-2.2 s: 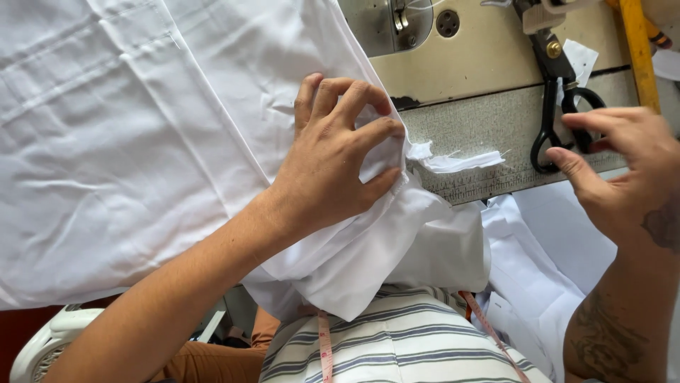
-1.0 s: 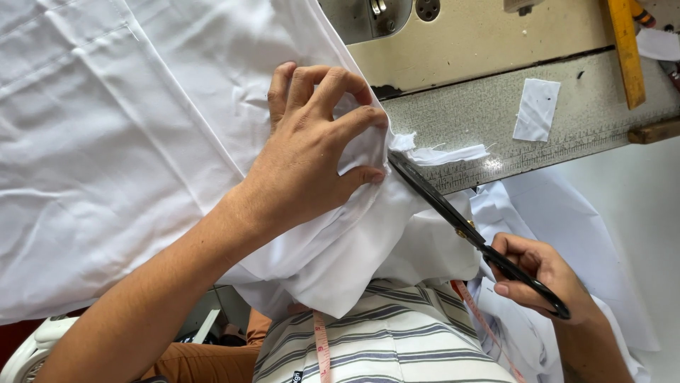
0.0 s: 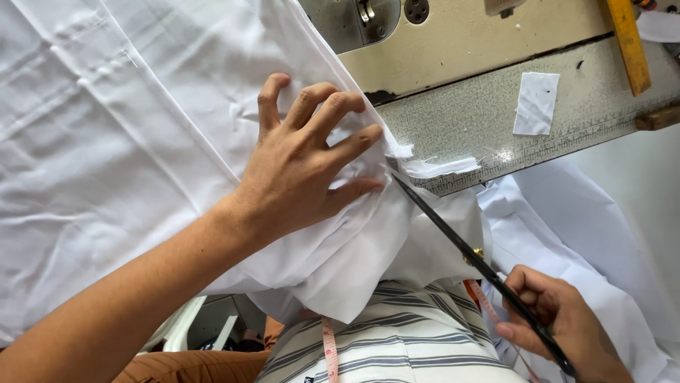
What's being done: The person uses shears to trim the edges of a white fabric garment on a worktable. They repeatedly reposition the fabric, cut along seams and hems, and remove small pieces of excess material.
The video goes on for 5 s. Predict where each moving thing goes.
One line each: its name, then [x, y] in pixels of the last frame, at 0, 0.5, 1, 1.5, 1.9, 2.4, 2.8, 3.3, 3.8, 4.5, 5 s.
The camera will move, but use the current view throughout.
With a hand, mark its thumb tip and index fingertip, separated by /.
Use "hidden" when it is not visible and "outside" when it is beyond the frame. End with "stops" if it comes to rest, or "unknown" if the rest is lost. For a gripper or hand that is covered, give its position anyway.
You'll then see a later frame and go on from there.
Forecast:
black tailor's shears: [475, 260] [446, 235] [435, 227] [432, 245] [439, 247] [438, 238] [441, 239] [432, 228] [426, 241] [410, 227] [404, 223]
white fabric garment: [202, 165] [191, 153] [189, 141] [169, 174] [169, 174] [177, 177] [178, 176] [177, 173] [168, 179] [147, 179] [146, 175]
left hand: [390, 176]/[376, 133] [380, 179]/[372, 87] [384, 183]/[373, 81] [376, 203]/[351, 123] [330, 123]/[276, 47] [366, 190]/[288, 62] [367, 191]/[288, 62] [364, 190]/[288, 62] [364, 207]/[279, 84] [328, 174]/[250, 45] [330, 173]/[249, 44]
right hand: [491, 326]/[518, 313] [445, 302]/[479, 291] [433, 288]/[462, 285] [437, 303]/[462, 302] [446, 306]/[470, 302] [441, 302]/[475, 289] [446, 297]/[484, 295] [442, 289]/[476, 281] [436, 304]/[470, 296] [437, 295]/[440, 281] [430, 290]/[429, 279]

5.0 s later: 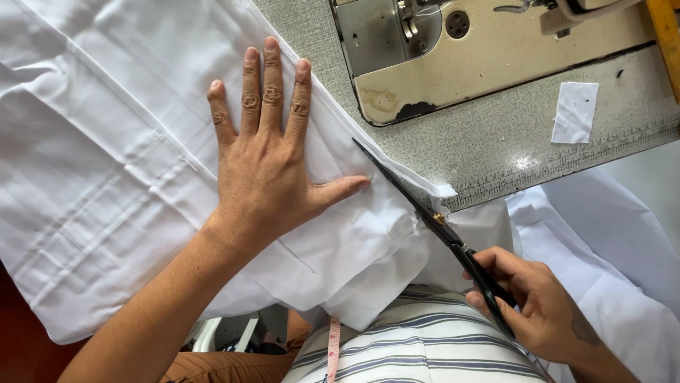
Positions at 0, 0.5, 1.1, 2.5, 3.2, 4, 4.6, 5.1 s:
black tailor's shears: [442, 229] [437, 227] [418, 205] [419, 230] [397, 210] [376, 194] [373, 191] [411, 233]
white fabric garment: [210, 183] [215, 203] [204, 184] [188, 190] [185, 179] [187, 184] [195, 200] [214, 203]
left hand: [374, 180]/[303, 61] [339, 146]/[255, 18] [345, 162]/[254, 17] [289, 135]/outside [289, 144]/outside [289, 141]/outside [318, 164]/[235, 29] [254, 117]/[227, 82]
right hand: [468, 296]/[466, 285] [463, 298]/[468, 284] [438, 276]/[447, 260] [443, 298]/[444, 287] [416, 279]/[425, 270] [391, 272]/[412, 255] [389, 261]/[406, 249] [436, 299]/[445, 289]

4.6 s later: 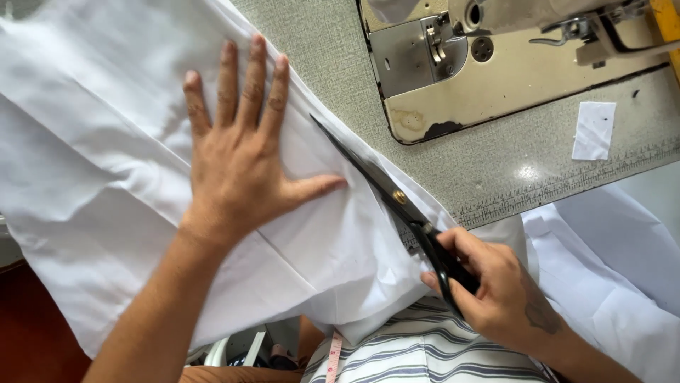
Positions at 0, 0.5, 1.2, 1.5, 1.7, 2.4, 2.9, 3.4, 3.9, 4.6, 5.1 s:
black tailor's shears: [403, 207] [438, 248] [448, 246] [449, 245] [448, 248] [422, 227] [424, 226] [423, 227] [403, 210] [382, 194] [379, 193]
white fabric garment: [239, 218] [257, 221] [231, 216] [228, 218] [230, 214] [239, 208] [253, 205] [255, 206] [247, 203] [242, 197] [242, 196]
left hand: [354, 182]/[281, 57] [296, 139]/[274, 107] [273, 159]/[234, 61] [274, 153]/[226, 45] [274, 153]/[224, 32] [278, 156]/[226, 35] [192, 16]/[156, 14] [206, 58]/[202, 15] [239, 114]/[207, 24] [241, 116]/[206, 22] [241, 119]/[206, 23]
right hand: [421, 277]/[438, 265] [466, 315]/[474, 304] [477, 315]/[478, 299] [479, 315]/[478, 298] [476, 323]/[479, 303] [449, 297]/[454, 281] [453, 293]/[457, 278] [454, 294]/[455, 280] [429, 281]/[439, 270] [407, 268]/[422, 251] [403, 264]/[417, 253]

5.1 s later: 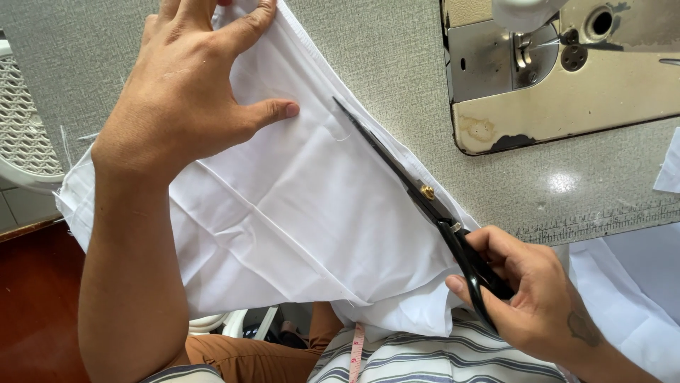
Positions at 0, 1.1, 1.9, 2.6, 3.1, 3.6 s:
black tailor's shears: [428, 203] [382, 148] [368, 125] [361, 110] [346, 88] [334, 75]
left hand: [297, 113]/[273, 4] [296, 110]/outside [290, 104]/outside [242, 47]/outside [244, 51]/outside [238, 49]/outside
right hand: [447, 282]/[463, 272] [402, 236]/[431, 227] [387, 211]/[416, 204] [386, 194]/[412, 194] [368, 173]/[395, 173] [363, 156]/[395, 155]

